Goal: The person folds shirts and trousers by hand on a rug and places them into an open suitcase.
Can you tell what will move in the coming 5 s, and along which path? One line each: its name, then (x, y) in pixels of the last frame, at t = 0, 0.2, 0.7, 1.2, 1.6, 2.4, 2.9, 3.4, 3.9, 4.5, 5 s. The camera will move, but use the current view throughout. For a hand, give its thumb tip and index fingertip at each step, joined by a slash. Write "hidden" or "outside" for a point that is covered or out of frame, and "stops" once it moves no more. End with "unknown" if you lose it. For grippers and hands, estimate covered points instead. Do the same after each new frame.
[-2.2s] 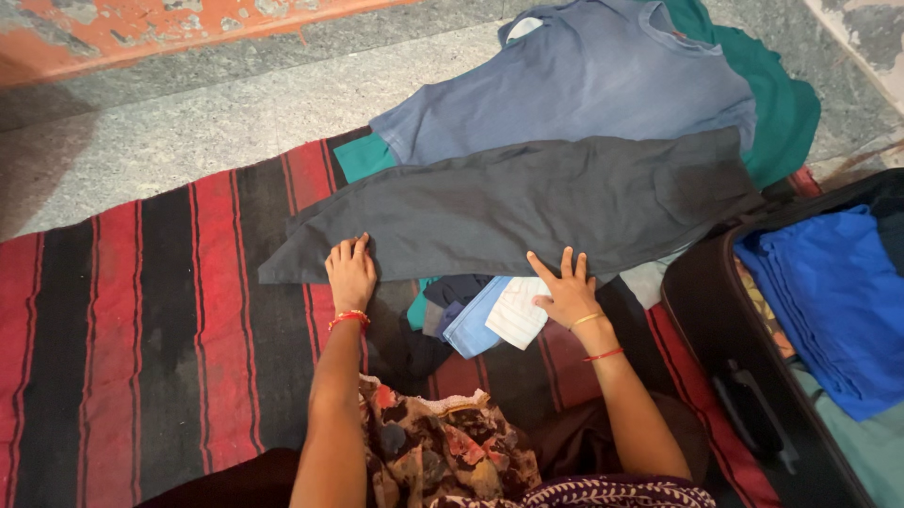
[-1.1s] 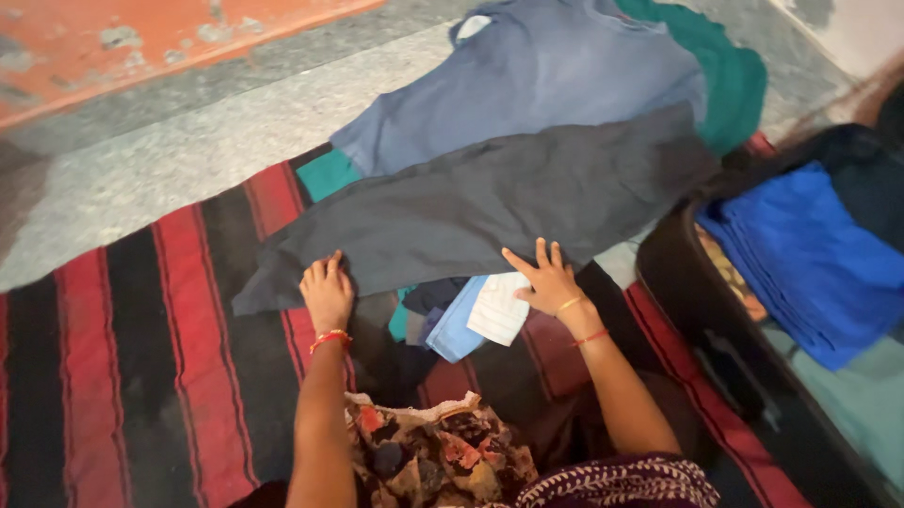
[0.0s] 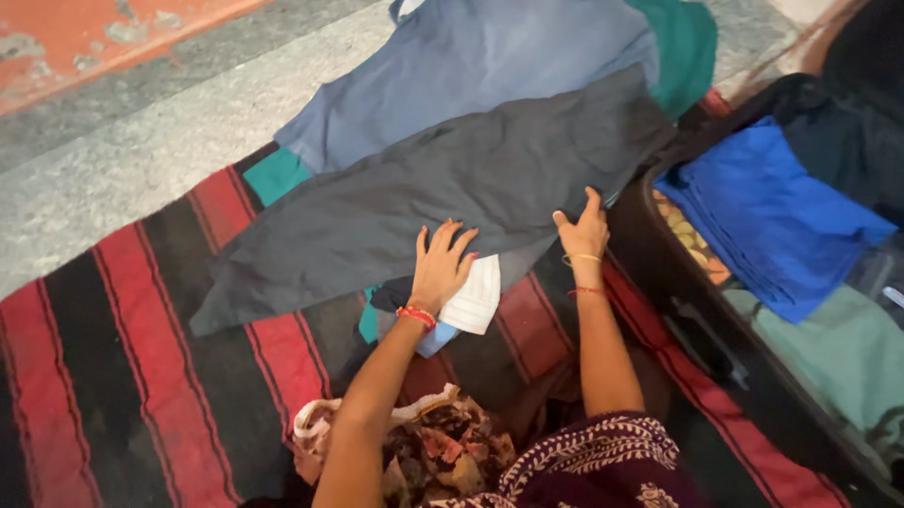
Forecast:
dark grey trousers: (452, 195) (452, 186) (449, 188) (456, 187) (449, 188) (459, 189) (458, 186) (454, 187) (447, 189) (453, 189) (414, 191)
left hand: (474, 256)/(475, 231) (480, 263)/(474, 231) (467, 256)/(467, 229) (461, 259)/(465, 226) (460, 262)/(458, 219) (242, 263)/(214, 258) (252, 277)/(250, 271) (271, 338)/(263, 295) (200, 257)/(185, 251) (213, 258)/(198, 247) (103, 232)/(74, 212)
right hand: (556, 213)/(591, 186) (549, 213)/(580, 189) (553, 205)/(585, 181) (561, 203)/(598, 205) (548, 204)/(588, 207) (478, 217)/(491, 228) stops

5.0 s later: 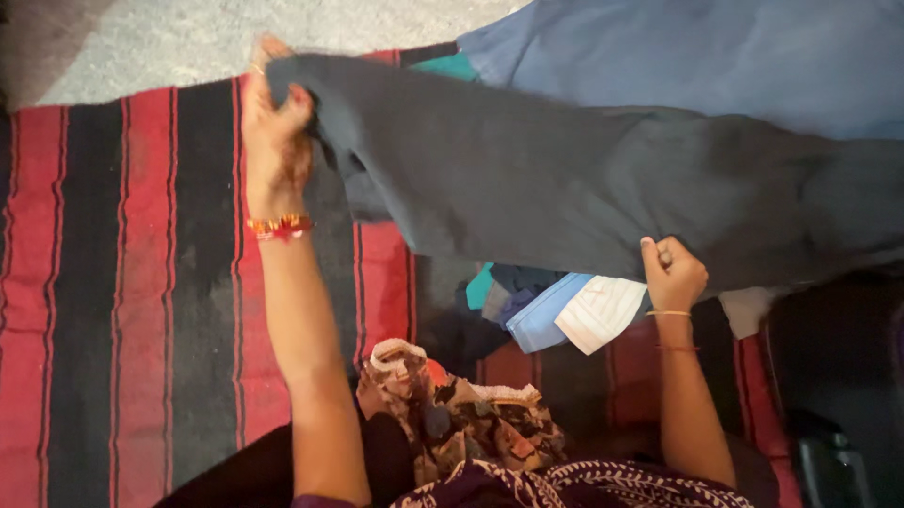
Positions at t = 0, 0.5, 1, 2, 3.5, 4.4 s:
dark grey trousers: (600, 183) (617, 192) (632, 191) (606, 206) (626, 180) (744, 203)
left hand: (317, 100)/(297, 66) (376, 166)/(346, 147) (374, 158)/(351, 156) (337, 172)/(310, 172) (341, 126)/(341, 124) (704, 197)/(690, 179)
right hand: (645, 239)/(655, 258) (650, 240)/(659, 258) (651, 241)/(661, 259) (665, 192)/(670, 185) (586, 281)/(579, 239) (669, 282)/(674, 267)

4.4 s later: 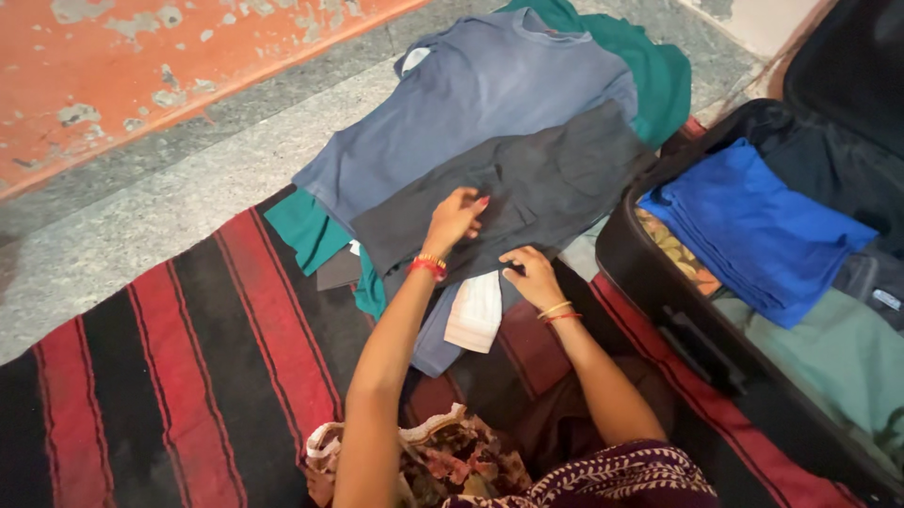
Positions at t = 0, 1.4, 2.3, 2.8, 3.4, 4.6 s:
dark grey trousers: (516, 190) (489, 205) (501, 205) (501, 204) (495, 201) (502, 204)
left hand: (485, 201)/(475, 192) (378, 275)/(376, 271) (370, 230)/(361, 239) (369, 241)/(348, 244) (408, 295)/(387, 275) (394, 273)/(386, 274)
right hand: (506, 272)/(502, 259) (395, 266)/(385, 259) (381, 275)/(384, 271) (423, 302)/(419, 286) (492, 230)/(487, 207) (462, 262)/(452, 240)

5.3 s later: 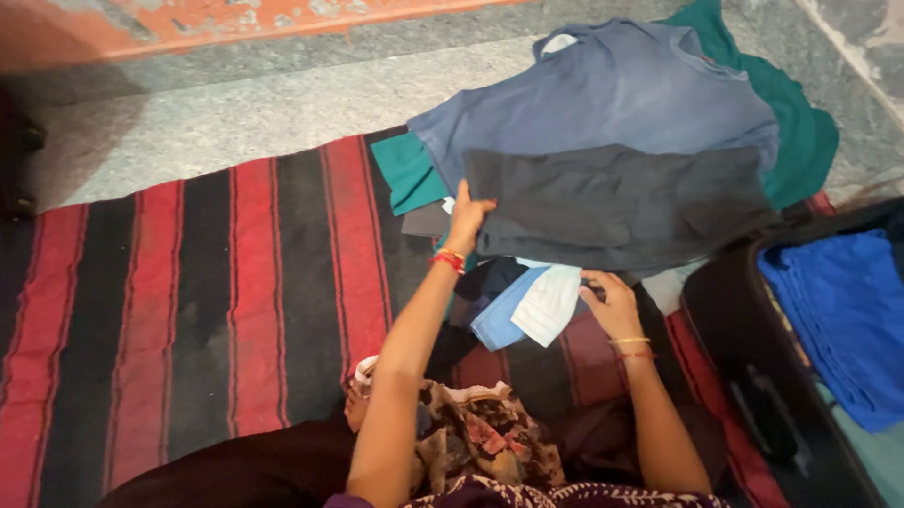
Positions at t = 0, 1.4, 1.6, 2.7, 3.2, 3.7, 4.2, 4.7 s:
dark grey trousers: (614, 206) (544, 211) (564, 203) (599, 206) (603, 208) (604, 210) (547, 205) (534, 217)
left hand: (493, 205)/(480, 181) (413, 222)/(404, 202) (447, 194)/(430, 163) (578, 251)/(578, 219) (527, 235)/(517, 222) (538, 233)/(531, 223) (478, 211)/(474, 182) (460, 230)/(453, 209)
right hand: (581, 290)/(583, 273) (477, 206)/(488, 183) (498, 194)/(495, 181) (583, 260)/(589, 230) (569, 282)/(576, 242) (568, 300)/(570, 252) (563, 291)/(572, 241) (601, 256)/(622, 228)

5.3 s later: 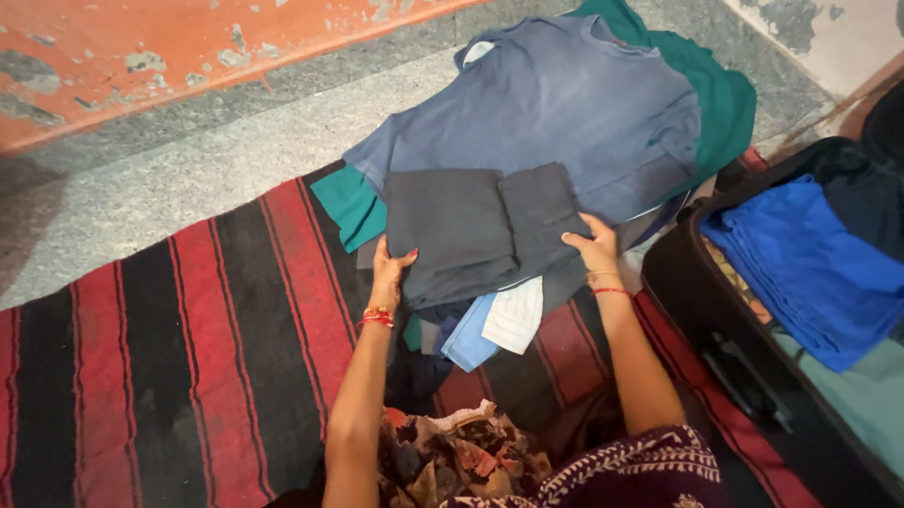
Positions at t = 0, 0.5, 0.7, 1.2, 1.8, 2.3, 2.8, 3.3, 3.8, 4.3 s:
dark grey trousers: (480, 233) (517, 265) (521, 273) (506, 267) (515, 262) (517, 263) (520, 262) (533, 264) (552, 263) (552, 268)
left hand: (418, 251)/(399, 226) (441, 269)/(422, 240) (468, 264)/(447, 226) (547, 318)/(534, 262) (531, 306)/(523, 270) (535, 306)/(532, 272) (543, 296)/(550, 278) (591, 326)/(595, 303) (561, 346)/(564, 303) (551, 354)/(566, 315)
right hand: (565, 235)/(572, 212) (602, 331)/(619, 286) (572, 295)/(591, 258) (552, 281)/(554, 254) (549, 276)/(551, 262) (545, 277)/(554, 260) (551, 274)/(557, 251) (605, 266)/(614, 255) (608, 268)/(624, 253) (564, 271)/(600, 230)

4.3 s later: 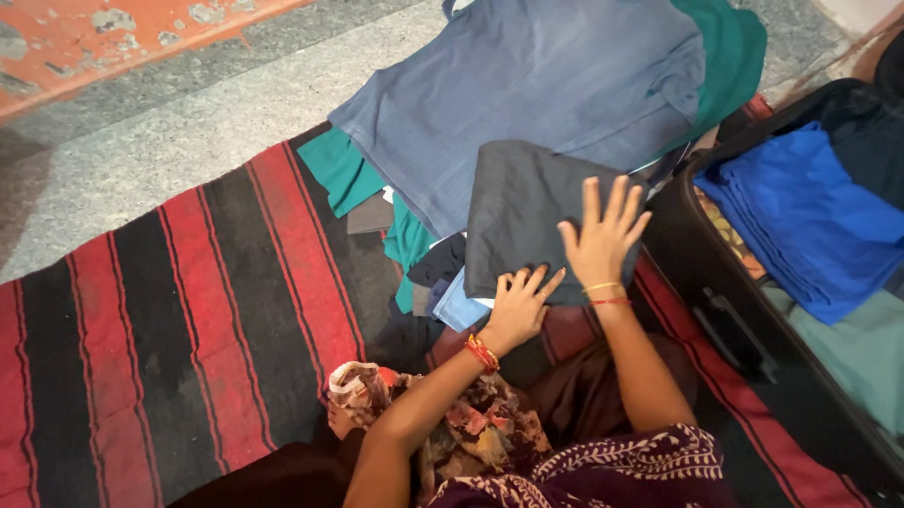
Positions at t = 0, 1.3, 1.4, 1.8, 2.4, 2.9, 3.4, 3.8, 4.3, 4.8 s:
dark grey trousers: (547, 223) (553, 224) (551, 222) (560, 220) (590, 218) (674, 193) outside outside outside outside
left hand: (546, 308)/(561, 269) (505, 222)/(465, 201) (505, 224)/(467, 210) (506, 230)/(480, 208) (523, 225)/(526, 210) (649, 331)/(603, 252) (767, 371)/(809, 308) outside (873, 471)/outside (848, 383)/(863, 353)
right hand: (560, 227)/(595, 183) (546, 257)/(587, 217) (546, 263)/(585, 221) (525, 301)/(534, 234) (565, 263)/(573, 210) (674, 227)/(695, 225) outside outside outside outside

